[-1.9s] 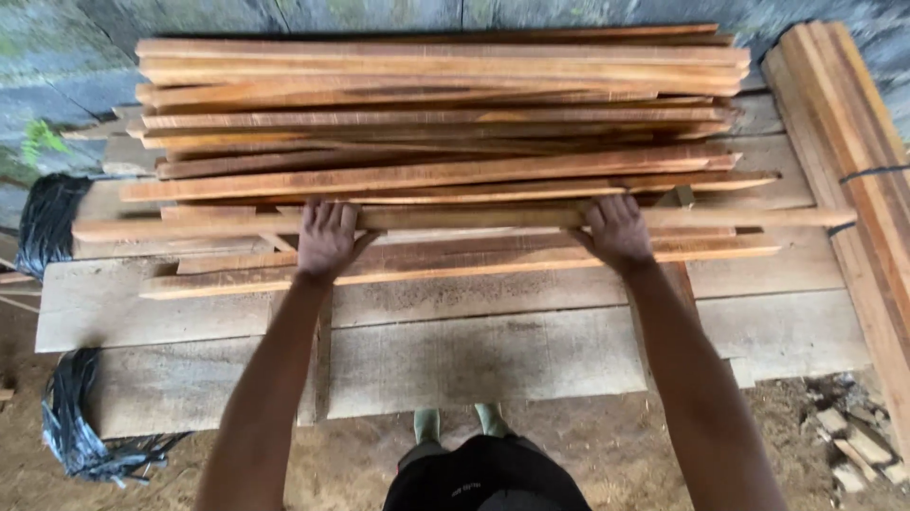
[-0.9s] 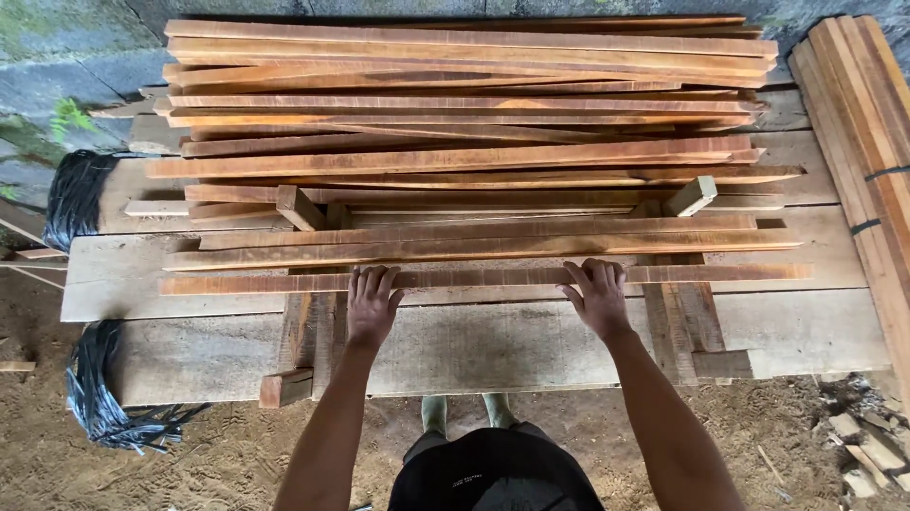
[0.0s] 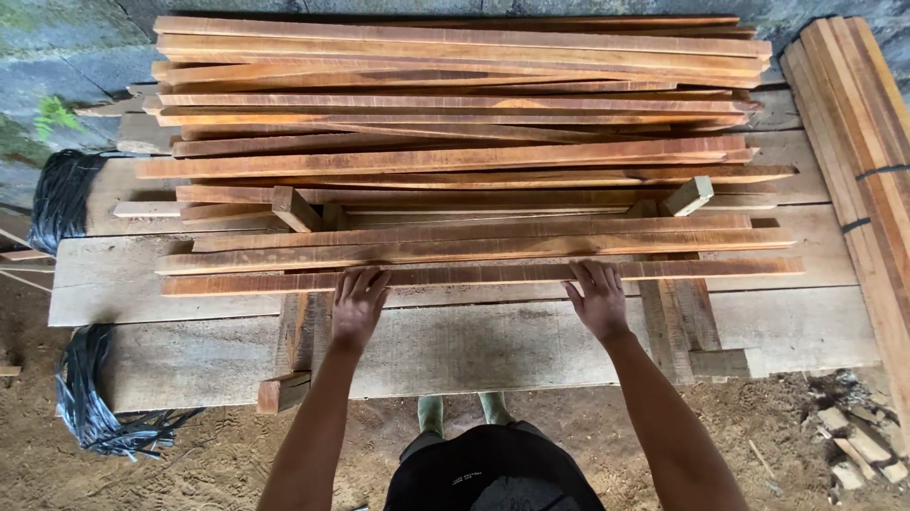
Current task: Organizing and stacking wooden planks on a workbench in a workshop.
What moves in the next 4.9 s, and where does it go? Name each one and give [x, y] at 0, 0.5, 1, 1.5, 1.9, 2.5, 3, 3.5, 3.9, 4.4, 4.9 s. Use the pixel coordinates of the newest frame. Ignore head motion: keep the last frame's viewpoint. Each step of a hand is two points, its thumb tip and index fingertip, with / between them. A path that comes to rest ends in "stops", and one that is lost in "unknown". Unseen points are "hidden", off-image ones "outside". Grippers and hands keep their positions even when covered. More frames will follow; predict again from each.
left hand: [389, 287]/[390, 273] [376, 284]/[381, 273] [410, 293]/[416, 237] [429, 286]/[422, 233] [416, 267]/[409, 229] [416, 260]/[409, 228] [424, 253]/[413, 223] [422, 252]/[411, 224] [424, 255]/[403, 224] [413, 249]/[401, 243] [402, 223]/[393, 228]
right hand: [561, 281]/[567, 261] [566, 272]/[571, 261] [543, 279]/[545, 229] [530, 267]/[541, 221] [515, 258]/[538, 220] [513, 258]/[537, 222] [519, 253]/[544, 224] [515, 252]/[540, 224] [516, 253]/[542, 226] [513, 258]/[539, 231] [542, 209]/[556, 206]

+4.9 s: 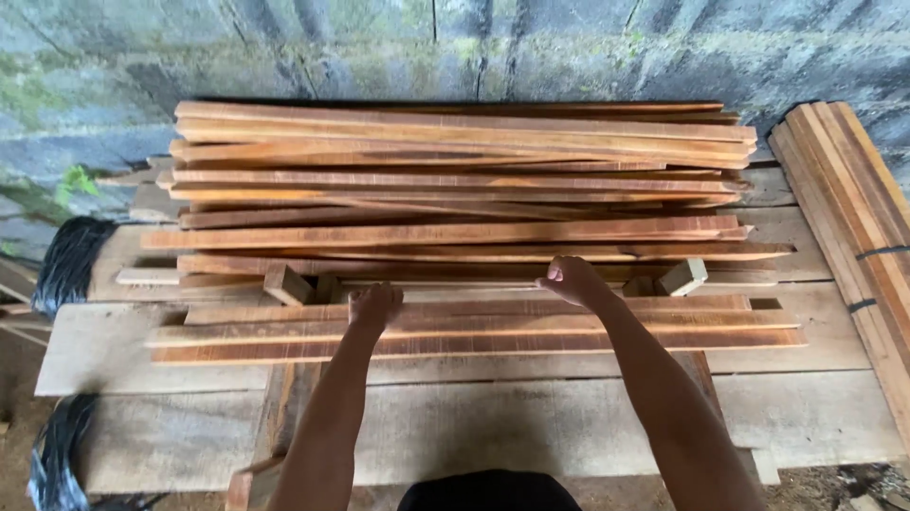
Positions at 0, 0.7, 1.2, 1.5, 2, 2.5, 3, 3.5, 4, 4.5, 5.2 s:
orange-brown wooden plank: hidden hidden hidden hidden [459, 138] [459, 138] [459, 138] [457, 140] [461, 163] [474, 190] [474, 247]
pale pinkish wooden plank: [466, 121] [466, 121] [464, 116] [465, 140] [448, 175] [461, 198] stops
light yellow wooden plank: [465, 135] [465, 135] [465, 135] [464, 156] [461, 161] stops
left hand: [398, 293]/[389, 296] [375, 180]/[371, 169] [374, 123]/[367, 94] [385, 151]/[365, 126] [365, 177]/[356, 167] [353, 201]/[341, 181] [358, 178]/[352, 160] [374, 153]/[370, 122] [370, 164]/[364, 150] [371, 198]/[361, 173] [359, 250]/[353, 241]
right hand: [537, 285]/[551, 281] [561, 172]/[566, 146] [555, 133]/[560, 98] [550, 146]/[568, 120] [571, 173]/[572, 155] [573, 204]/[578, 180] [549, 171]/[558, 158] [549, 161]/[559, 135] [558, 176]/[567, 158] [577, 188]/[584, 183] [594, 246]/[597, 230]

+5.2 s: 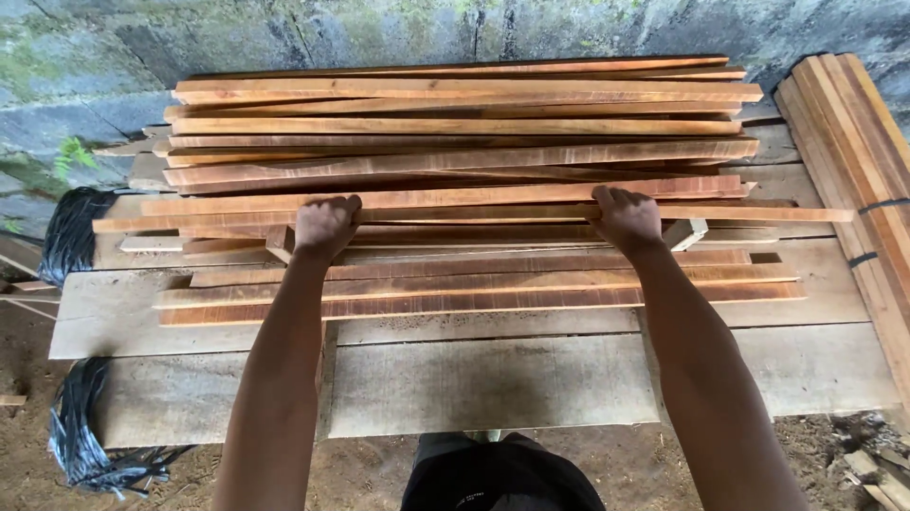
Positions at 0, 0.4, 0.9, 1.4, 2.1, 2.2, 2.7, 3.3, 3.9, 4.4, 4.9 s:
reddish-brown saw-marked wooden plank: [483, 302] [483, 302] [483, 302] hidden hidden hidden hidden hidden [482, 330] stops
orange-brown wooden plank: [473, 216] [468, 249] [479, 294] [476, 310] [478, 307] [476, 307] [472, 306] [473, 327] [468, 313] stops
left hand: [358, 221]/[352, 211] [361, 256]/[348, 235] [380, 310]/[357, 289] [389, 325]/[367, 303] [428, 320]/[405, 262] [437, 323]/[426, 260] [404, 320]/[430, 278] [412, 338]/[415, 318] [412, 322]/[414, 305] [418, 322]/[408, 297] [415, 330]/[407, 317]
right hand: [597, 212]/[600, 196] [589, 243]/[599, 232] [575, 298]/[593, 276] [570, 313]/[587, 292] [556, 320]/[553, 257] [540, 323]/[536, 262] [551, 317]/[523, 271] [543, 332]/[545, 311] [543, 319]/[545, 308] [543, 314]/[546, 310] [544, 326]/[548, 314]

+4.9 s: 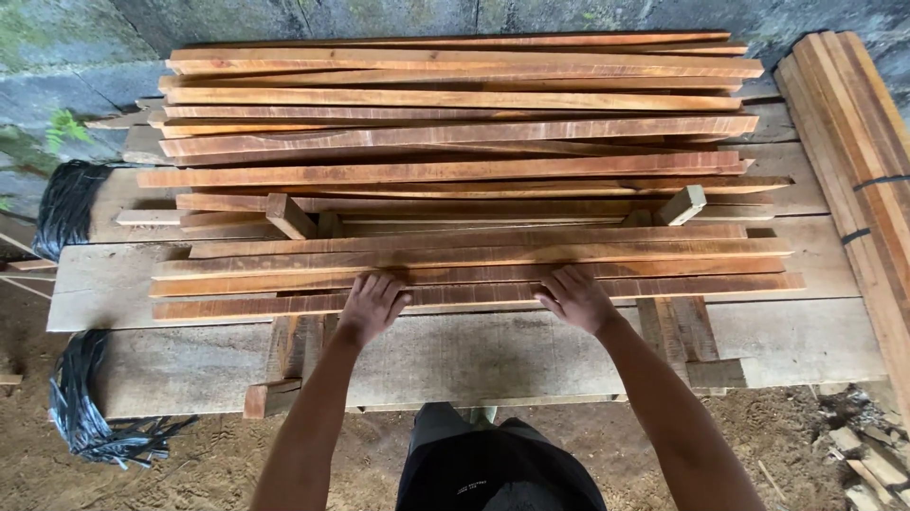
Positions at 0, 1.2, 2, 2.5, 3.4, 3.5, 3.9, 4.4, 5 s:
reddish-brown saw-marked wooden plank: [478, 294] [477, 275] [478, 273] [483, 274] [477, 295] stops
left hand: [411, 298]/[403, 286] [387, 289]/[382, 247] [410, 291]/[407, 231] [414, 289]/[406, 235] [399, 308]/[390, 286] [399, 308]/[393, 284] [405, 306]/[401, 273] [408, 298]/[401, 275] [408, 293]/[402, 276]
right hand: [538, 295]/[543, 283] [552, 286]/[562, 237] [539, 283]/[541, 225] [538, 283]/[542, 231] [536, 302]/[554, 273] [541, 306]/[550, 273] [537, 302]/[553, 271] [537, 280]/[558, 272] [534, 283]/[559, 264]

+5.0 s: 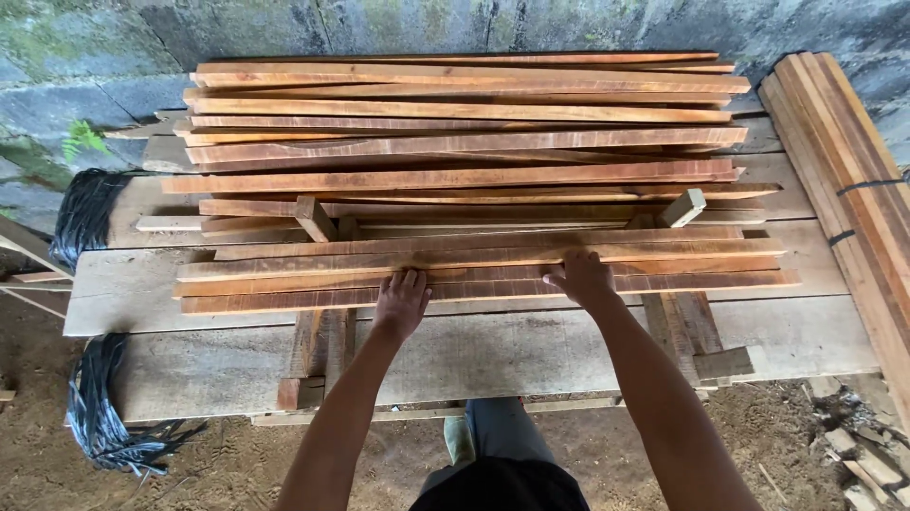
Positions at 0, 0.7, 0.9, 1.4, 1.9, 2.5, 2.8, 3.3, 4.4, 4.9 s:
pinkish-brown dark-tipped wooden plank: [461, 125] [461, 125] [461, 125] [461, 125] [461, 125] [461, 125] [468, 118] [471, 124] [475, 177] [478, 223]
left hand: [429, 291]/[423, 274] [429, 281]/[425, 268] [429, 283]/[425, 269] [411, 199]/[405, 200] [372, 104]/[369, 91] [378, 106]/[374, 87] [380, 101]/[380, 88] [369, 109]/[369, 107] [376, 192]/[356, 166] [355, 229]/[345, 214]
right hand: [549, 279]/[571, 261] [527, 255]/[559, 253] [530, 260]/[565, 263] [554, 189]/[568, 194] [549, 99]/[551, 91] [539, 105]/[548, 94] [554, 102]/[560, 97] [559, 106]/[560, 105] [571, 181]/[585, 157] [592, 211]/[598, 201]

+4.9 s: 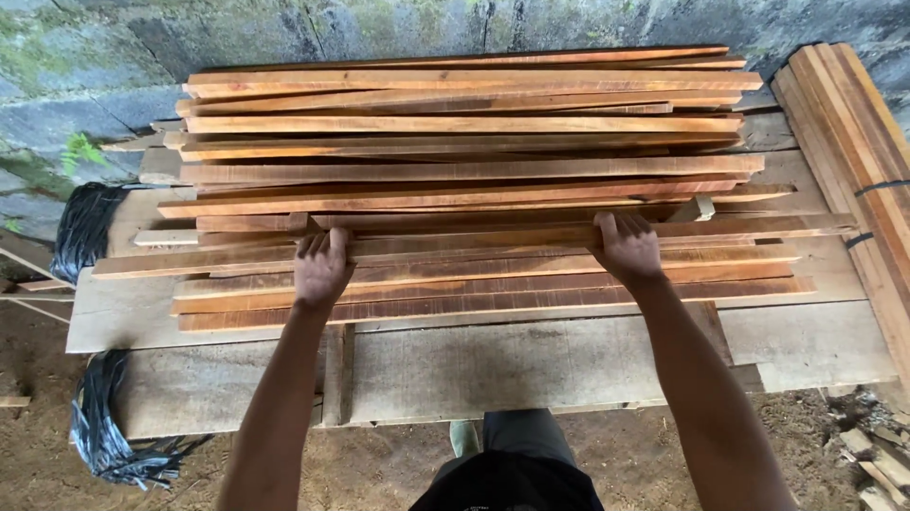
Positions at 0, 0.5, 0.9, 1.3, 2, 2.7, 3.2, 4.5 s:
pinkish-brown dark-tipped wooden plank: [476, 244] [482, 282] [483, 298] [481, 291] [485, 288] [478, 283] stops
left hand: [352, 254]/[341, 240] [375, 300]/[359, 283] [394, 317]/[379, 296] [391, 311]/[373, 289] [436, 311]/[423, 254] [486, 269]/[467, 252] [467, 258]/[449, 252] [410, 233]/[402, 252]
right hand: [593, 234]/[599, 225] [581, 290]/[602, 270] [582, 303]/[587, 281] [582, 297]/[592, 276] [562, 302]/[563, 242] [504, 262]/[523, 251] [525, 256]/[536, 249] [549, 235]/[563, 253]

